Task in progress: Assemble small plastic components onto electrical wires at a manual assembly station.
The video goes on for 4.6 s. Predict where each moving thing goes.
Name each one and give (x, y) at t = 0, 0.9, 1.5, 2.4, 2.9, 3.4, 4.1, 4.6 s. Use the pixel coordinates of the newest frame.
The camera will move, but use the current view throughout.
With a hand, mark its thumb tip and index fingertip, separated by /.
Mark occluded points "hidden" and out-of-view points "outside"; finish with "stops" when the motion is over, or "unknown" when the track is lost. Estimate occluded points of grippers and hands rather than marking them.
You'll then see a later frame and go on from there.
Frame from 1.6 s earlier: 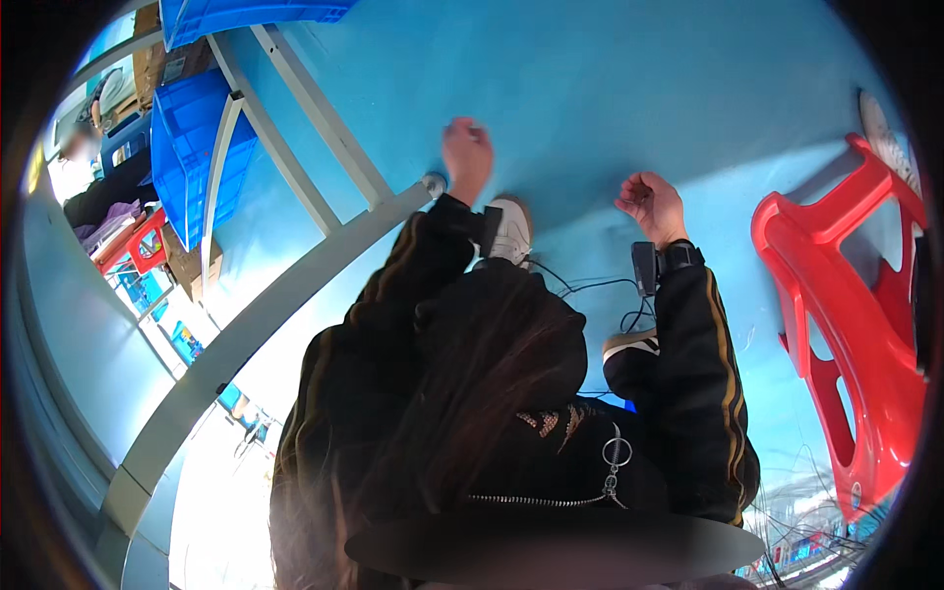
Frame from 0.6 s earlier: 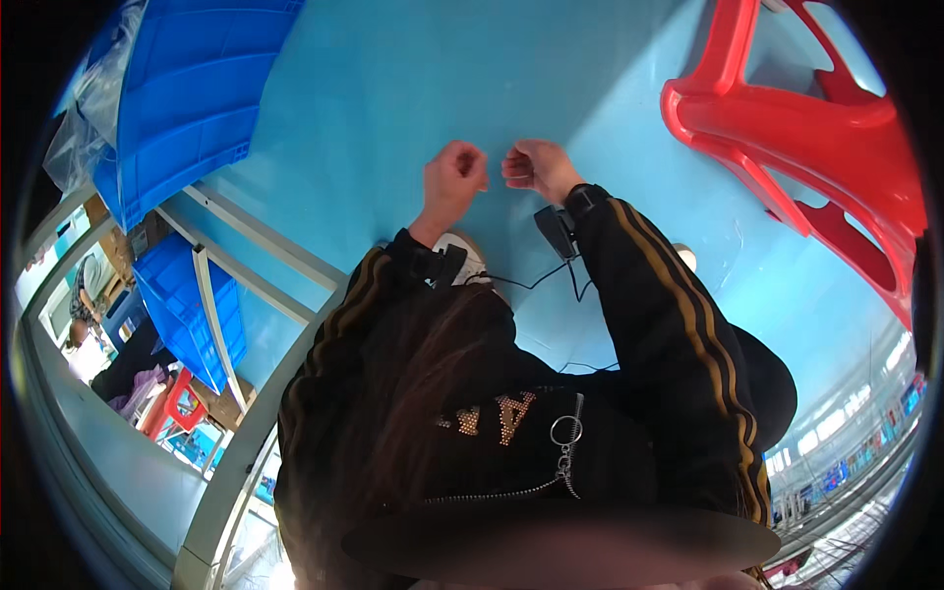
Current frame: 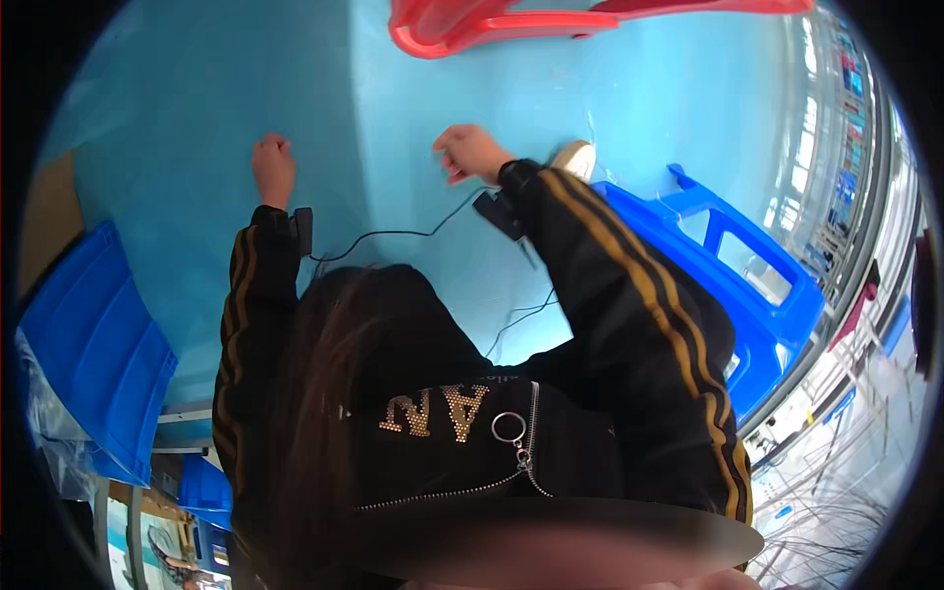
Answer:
left hand: (287, 144)/(278, 141) (453, 134)/(458, 131) (481, 95)/(480, 88) (493, 69)/(492, 61) (540, 113)/(543, 104) (547, 129)/(550, 121) (512, 102)/(509, 96) (512, 117)/(515, 113)
right hand: (436, 139)/(433, 153) (642, 122)/(647, 129) (636, 142)/(633, 145) (590, 84)/(593, 87) (576, 94)/(571, 94) (555, 122)/(551, 130) (549, 122)/(551, 123) (541, 134)/(532, 136)

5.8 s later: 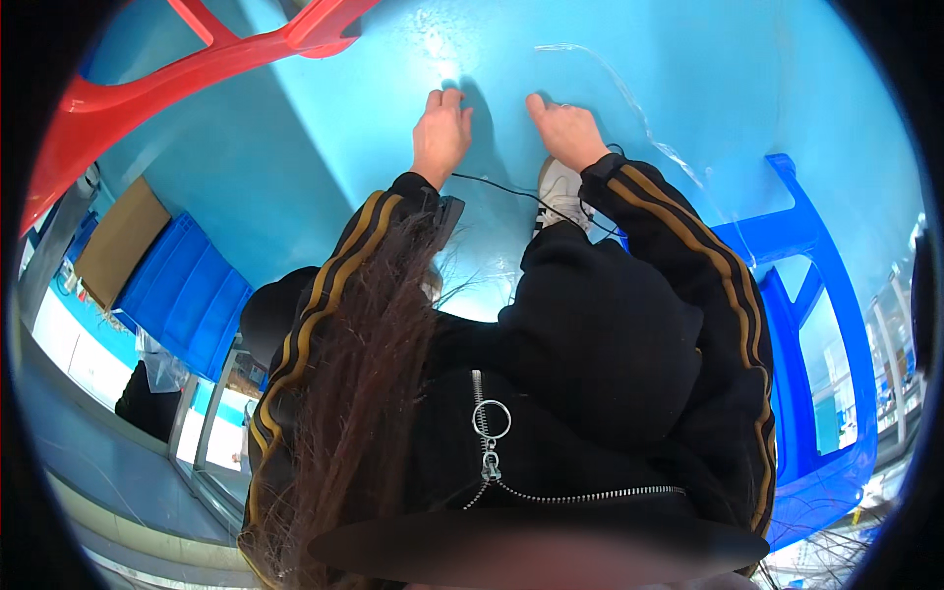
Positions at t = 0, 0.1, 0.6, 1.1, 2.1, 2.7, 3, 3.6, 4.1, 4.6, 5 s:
clear plastic strip: (639, 112) (639, 112) (639, 112) (639, 112) (639, 112) (639, 112) (639, 112) (639, 112) (661, 145) (727, 169) (710, 239)
left hand: (468, 109)/(459, 98) (473, 108)/(465, 98) (487, 180)/(482, 175) (458, 204)/(454, 203) (419, 245)/(415, 241) (407, 185)/(402, 179) (456, 179)/(455, 161) (428, 122)/(423, 115) (555, 48)/(555, 41) outside outside
right hand: (531, 116)/(540, 109) (529, 114)/(538, 109) (500, 146)/(504, 145) (506, 171)/(498, 169) (523, 169)/(520, 169) (486, 161)/(494, 162) (426, 137)/(433, 145) (468, 87)/(465, 111) (605, 147)/(593, 155) (643, 259)/(638, 253) (699, 176)/(700, 174)

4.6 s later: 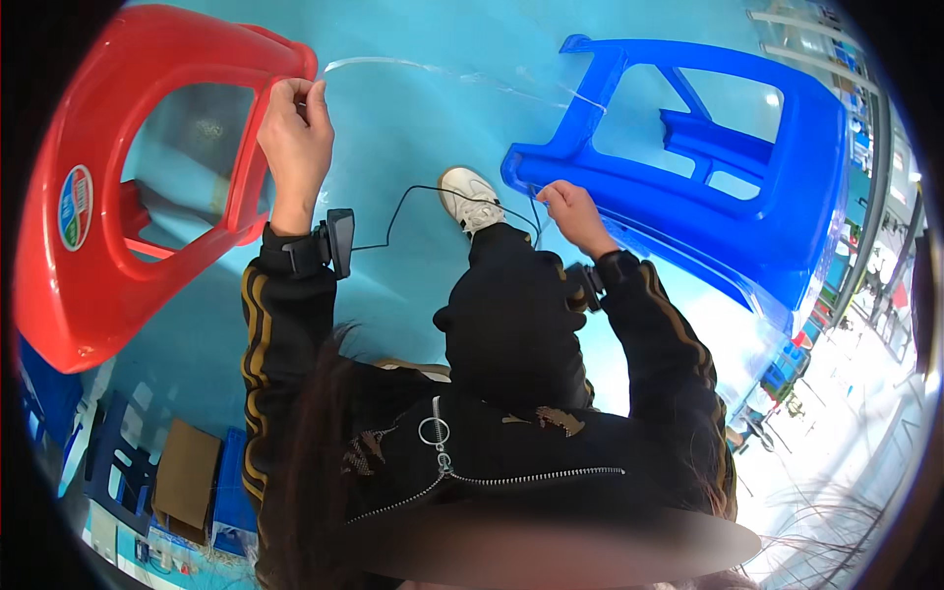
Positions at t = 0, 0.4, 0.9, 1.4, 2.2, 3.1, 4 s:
clear plastic strip: (465, 78) (427, 108) (262, 204) hidden hidden hidden outside
left hand: (324, 85)/(312, 92) (286, 120)/(276, 128) (348, 262)/(363, 248) unknown
right hand: (543, 187)/(539, 188) (518, 105)/(520, 104) (235, 111)/(263, 149) outside unknown

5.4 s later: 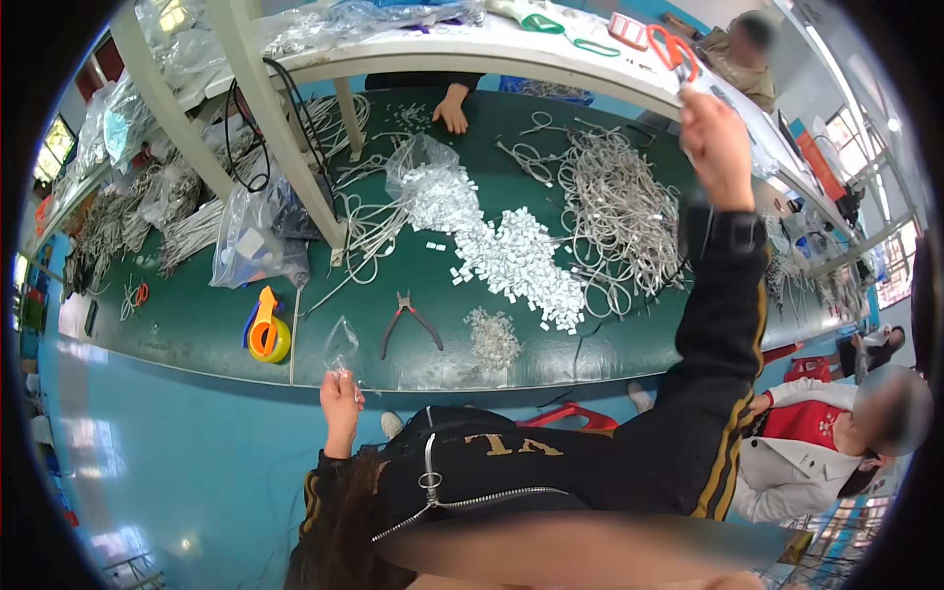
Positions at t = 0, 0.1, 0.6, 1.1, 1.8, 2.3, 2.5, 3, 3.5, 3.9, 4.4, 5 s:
clear plastic strip: (342, 351) (338, 351) (336, 346) (345, 356) (336, 359) (325, 360) (313, 358) (331, 354) (335, 365) (346, 361) (311, 356) (267, 349)
orange-handled scissors: (674, 56) (704, 50) hidden hidden hidden hidden hidden hidden hidden hidden hidden hidden
red and grey cutting pliers: (407, 317) (407, 317) (407, 317) (407, 317) (407, 317) (408, 317) (386, 299) (380, 293) stops
left hand: (346, 368)/(350, 377) (341, 373)/(345, 381) (342, 375)/(347, 385) (349, 381)/(351, 390) (342, 383)/(343, 392) (328, 384)/(330, 390) (319, 383)/(321, 388) (327, 356)/(320, 343) (318, 250)/(322, 252) (373, 277)/(375, 258) (337, 381)/(342, 364) (212, 167)/(229, 165)
right hand: (685, 95)/(682, 107) (704, 66)/(705, 80) (591, 109)/(573, 106) (503, 310)/(496, 304) (465, 355)/(458, 348) (405, 343)/(417, 305) (385, 327)/(393, 292) (324, 345)/(316, 342) (318, 344)/(321, 336) (336, 346)/(330, 333) (297, 362)/(285, 361) (245, 355)/(254, 331)

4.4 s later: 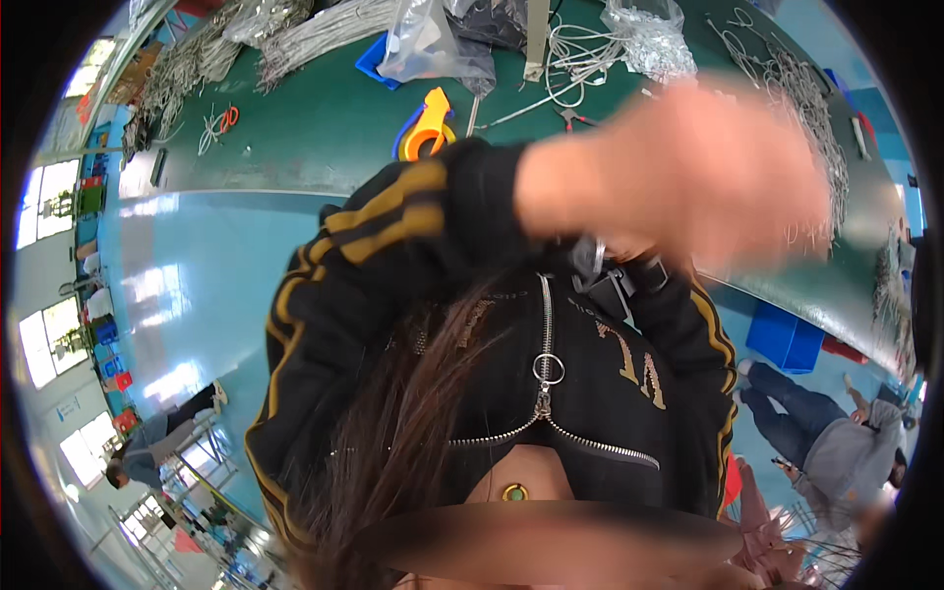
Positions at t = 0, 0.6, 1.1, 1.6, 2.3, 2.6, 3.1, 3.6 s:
clear plastic strip: (562, 189) (511, 170) (510, 145) hidden hidden hidden hidden hidden
left hand: (741, 267)/(745, 244) outside outside outside (609, 32)/(631, 32) (705, 112)/(718, 111) (834, 251)/(821, 254) (825, 197)/(824, 199)
right hand: (553, 195)/(521, 189) (475, 175)/(473, 142) (473, 149)/(464, 155) (473, 105)/(474, 101) (479, 145)/(477, 150) (536, 150)/(530, 150) (661, 189)/(659, 204) (625, 190)/(619, 178)

